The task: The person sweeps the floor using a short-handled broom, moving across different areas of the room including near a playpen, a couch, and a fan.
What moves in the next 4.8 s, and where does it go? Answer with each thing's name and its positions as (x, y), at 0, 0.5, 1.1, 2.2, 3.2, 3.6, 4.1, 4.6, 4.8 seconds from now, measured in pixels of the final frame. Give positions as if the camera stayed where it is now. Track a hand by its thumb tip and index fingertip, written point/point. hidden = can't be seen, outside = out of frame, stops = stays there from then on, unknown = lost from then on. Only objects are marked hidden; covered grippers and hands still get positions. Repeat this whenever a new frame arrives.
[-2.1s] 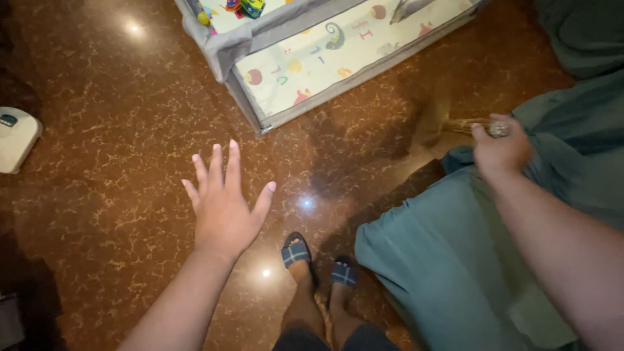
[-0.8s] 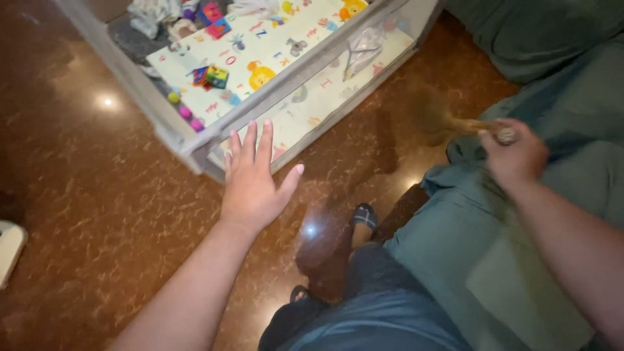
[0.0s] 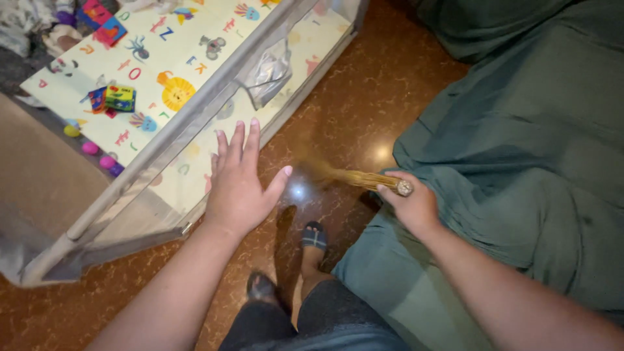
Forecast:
short-handled straw broom: (341, 175) (423, 110) (356, 122) (456, 29) outside outside outside outside outside
left hand: (288, 171)/(251, 120) (320, 130)/(294, 75) (307, 78)/(286, 22) outside outside outside outside outside outside
right hand: (379, 187)/(388, 174) (464, 123)/(479, 115) (409, 112)/(416, 105) (498, 25)/(499, 18) outside outside outside outside outside

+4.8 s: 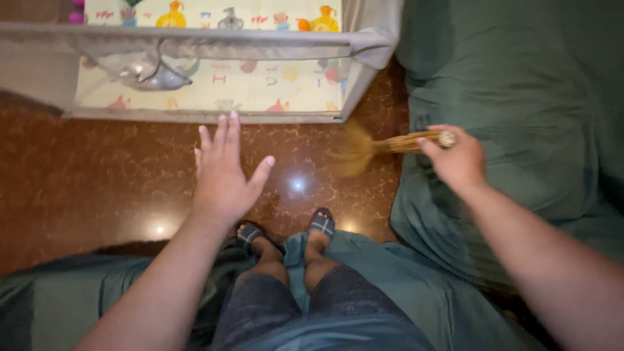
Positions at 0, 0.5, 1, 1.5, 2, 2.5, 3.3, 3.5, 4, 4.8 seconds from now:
short-handled straw broom: (380, 146) (300, 163) (234, 141) (166, 174) outside (41, 185) (61, 159) (51, 165) (141, 128) (9, 173)
left hand: (271, 161)/(230, 112) (214, 188)/(164, 147) (140, 199)/(81, 168) (59, 197)/outside outside (0, 205)/outside (137, 225)/(91, 284) (121, 214)/(71, 272) (102, 186)/(45, 239) (28, 217)/outside
right hand: (422, 142)/(432, 132) (314, 166)/(323, 154) (267, 133)/(280, 119) (184, 136)/(195, 124) outside outside (84, 146)/(63, 146) (66, 129)/(43, 131) (118, 106)/(101, 113) (2, 131)/outside

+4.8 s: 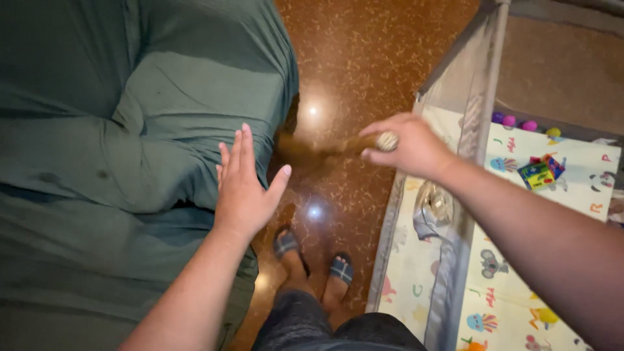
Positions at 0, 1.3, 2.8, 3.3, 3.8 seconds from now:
short-handled straw broom: (331, 150) (301, 79) outside outside outside
left hand: (287, 171)/(243, 126) (266, 59)/(239, 20) outside outside outside
right hand: (364, 157)/(362, 136) (332, 78)/(337, 68) (445, 2)/outside outside outside

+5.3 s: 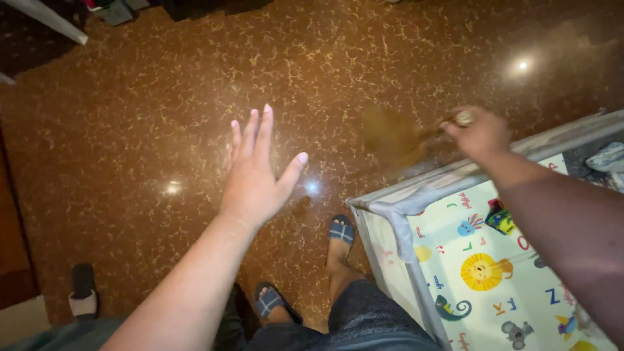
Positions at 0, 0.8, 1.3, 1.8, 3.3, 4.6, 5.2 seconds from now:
short-handled straw broom: (414, 135) (399, 164) (468, 78) (251, 79) (149, 3) outside outside
left hand: (304, 158)/(265, 107) (382, 120)/(353, 61) (329, 112)/(294, 56) (237, 78)/(201, 21) outside outside outside
right hand: (442, 127)/(455, 115) (446, 150)/(449, 136) (478, 93)/(492, 77) (291, 74)/(301, 59) (161, 3)/outside outside outside

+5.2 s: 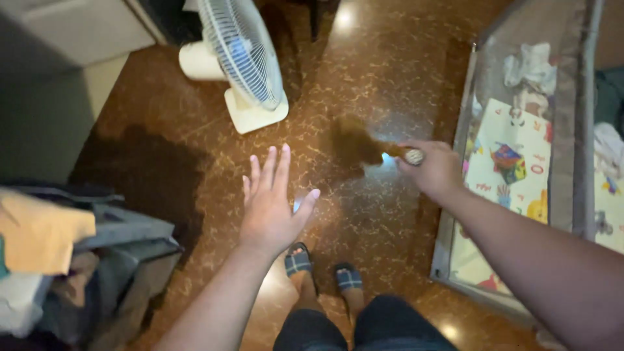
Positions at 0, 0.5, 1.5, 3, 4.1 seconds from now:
short-handled straw broom: (372, 147) (397, 172) (516, 170) (529, 141) (473, 118)
left hand: (317, 195)/(283, 146) (376, 164)/(356, 109) (527, 177)/(499, 128) (540, 171)/(513, 124) (475, 186)/(435, 148)
right hand: (397, 159)/(404, 143) (444, 175)/(444, 157) (575, 171)/(561, 154) (553, 162)/(550, 145) (491, 137)/(491, 120)

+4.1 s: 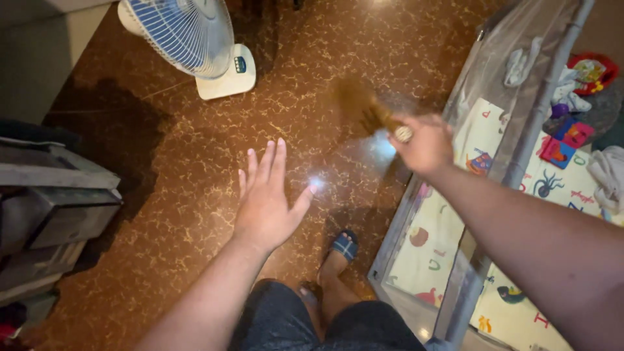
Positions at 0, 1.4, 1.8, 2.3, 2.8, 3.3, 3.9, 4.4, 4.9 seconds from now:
short-handled straw broom: (374, 114) outside outside outside outside outside outside outside outside
left hand: (313, 189)/(277, 140) (183, 41)/outside outside outside outside outside outside outside outside
right hand: (389, 139)/(395, 119) (291, 0)/outside outside outside outside outside outside outside (364, 8)/outside

